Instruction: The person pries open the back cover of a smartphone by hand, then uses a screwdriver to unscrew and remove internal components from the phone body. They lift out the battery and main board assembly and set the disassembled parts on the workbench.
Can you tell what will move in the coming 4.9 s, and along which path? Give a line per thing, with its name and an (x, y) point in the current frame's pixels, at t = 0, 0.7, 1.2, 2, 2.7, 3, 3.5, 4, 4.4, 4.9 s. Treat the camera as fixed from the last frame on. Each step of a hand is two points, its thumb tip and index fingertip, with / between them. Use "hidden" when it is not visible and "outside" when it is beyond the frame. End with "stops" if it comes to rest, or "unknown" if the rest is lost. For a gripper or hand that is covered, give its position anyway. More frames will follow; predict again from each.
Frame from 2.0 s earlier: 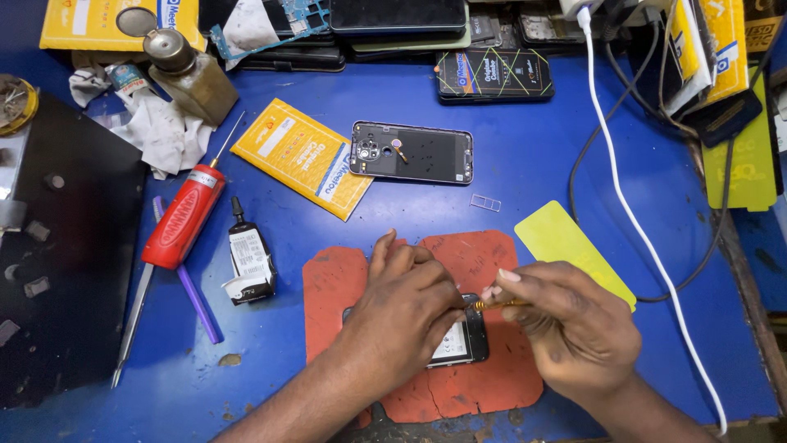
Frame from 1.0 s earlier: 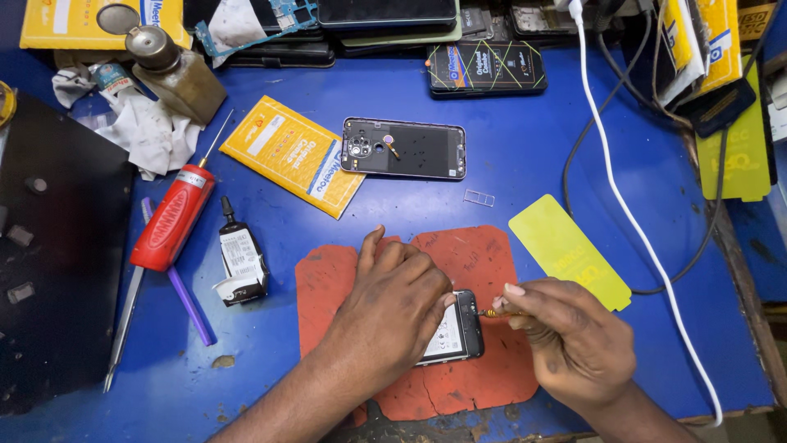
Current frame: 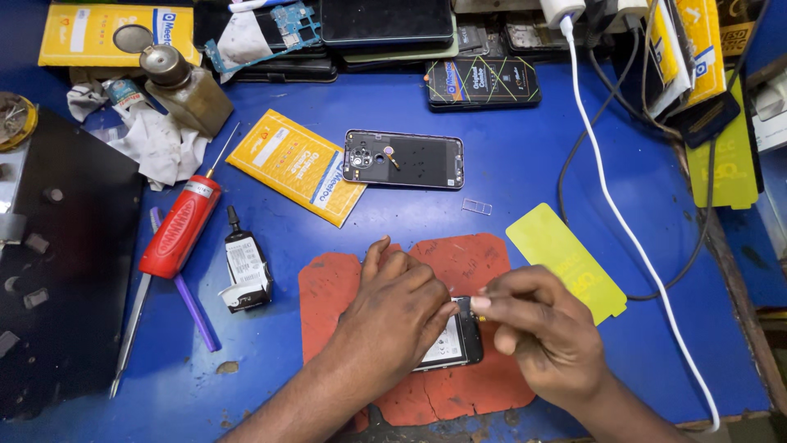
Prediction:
opened smartphone body: (427, 337) (426, 338) (427, 337) (428, 338) (417, 336) (413, 338) stops
small gold screwdriver: (482, 319) (482, 312) (486, 316) (488, 320) (546, 312) (571, 315) (554, 314) (562, 314) (561, 284) (530, 271)
left hand: (452, 311)/(440, 306) (451, 315)/(439, 308) (454, 321)/(445, 313) (456, 323)/(448, 314) (463, 329)/(462, 318) (416, 233)/(412, 231) (426, 154)/(429, 158) (417, 142)/(416, 142) (336, 308)/(336, 301) (366, 387)/(343, 308)
right hand: (507, 325)/(485, 310) (510, 324)/(487, 300) (502, 321)/(488, 299) (514, 326)/(495, 302) (544, 313)/(560, 285) (570, 316)/(594, 293) (560, 317)/(577, 303) (567, 318)/(585, 302) (564, 294)/(570, 266) (531, 294)/(526, 261)

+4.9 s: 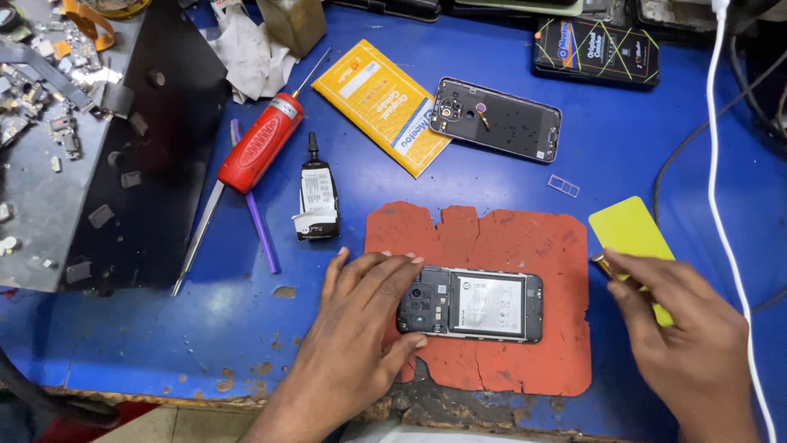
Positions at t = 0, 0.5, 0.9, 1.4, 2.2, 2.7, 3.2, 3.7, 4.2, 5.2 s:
opened smartphone body: (470, 304) (484, 309) (482, 306) (483, 307) (480, 323) (466, 319) (455, 351) (458, 353) (456, 355) (480, 304)
small gold screwdriver: (607, 266) (623, 299) stops
black plastic motherboard cover: (425, 300) (438, 312) (438, 311) (438, 311) (452, 328) (456, 299) (459, 330) (466, 333) (463, 336) (474, 296)
left hand: (421, 344)/(416, 260) (437, 358)/(429, 266) (434, 355)/(430, 266) (435, 353)/(429, 265) (450, 368)/(436, 293) (429, 346)/(442, 232) (408, 336)/(465, 260) (425, 328)/(479, 274) (423, 334)/(483, 300) (494, 321)/(486, 241)
right hand: (613, 288)/(616, 254) (515, 366)/(481, 315) (505, 372)/(474, 315) (511, 351)/(469, 311) (477, 365)/(488, 278) (465, 380)/(509, 288) (521, 314)/(515, 302) (492, 326)/(526, 304) (491, 323)/(521, 301) (519, 271)/(547, 261)

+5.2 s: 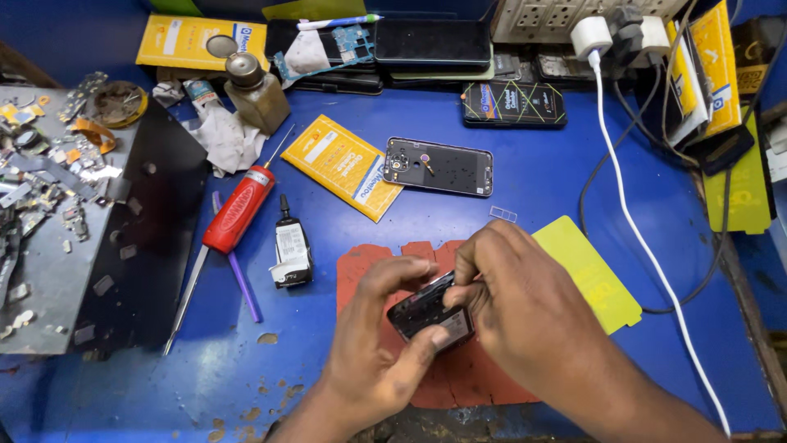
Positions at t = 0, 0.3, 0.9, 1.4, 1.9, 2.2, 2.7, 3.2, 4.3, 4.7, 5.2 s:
opened smartphone body: (437, 320) (432, 327) (420, 325) (413, 319) (411, 316) (397, 310) (392, 299) (394, 295) (452, 335) (445, 335) (431, 335)
black plastic motherboard cover: (424, 311) (419, 305) (398, 305) (394, 296) (393, 294) (404, 300) (480, 185) (445, 175) stops
left hand: (444, 330)/(423, 263) (411, 328)/(415, 277) (401, 319)/(385, 276) (385, 318)/(376, 297) (396, 315)/(387, 278) (366, 327)/(388, 253) (343, 260)/(361, 228) (361, 269)/(365, 231) (372, 329)/(368, 296) (375, 334)/(372, 305) (379, 336)/(374, 304)
right hand: (457, 285)/(473, 273) (443, 293)/(449, 283) (435, 279)/(417, 289) (440, 308)/(417, 292) (419, 304)/(414, 276) (440, 295)/(430, 284) (511, 196)/(512, 179) (474, 171)/(475, 153) (462, 379)/(464, 310) (467, 338)/(446, 314) (441, 322)/(439, 304)

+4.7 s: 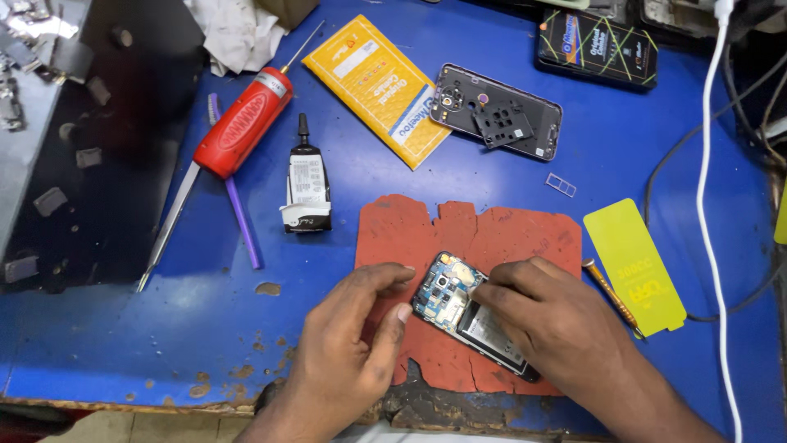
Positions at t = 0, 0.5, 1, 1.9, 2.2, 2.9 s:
left hand: (401, 308)/(401, 272) (408, 311)/(407, 274) (408, 311)/(410, 272) (424, 317)/(428, 281) (378, 325)/(404, 299) (152, 285)/(134, 290)
right hand: (501, 323)/(482, 293) (475, 301)/(474, 279) (472, 300)/(474, 277) (510, 365)/(507, 329) (503, 378)/(502, 337) (495, 354)/(485, 318)

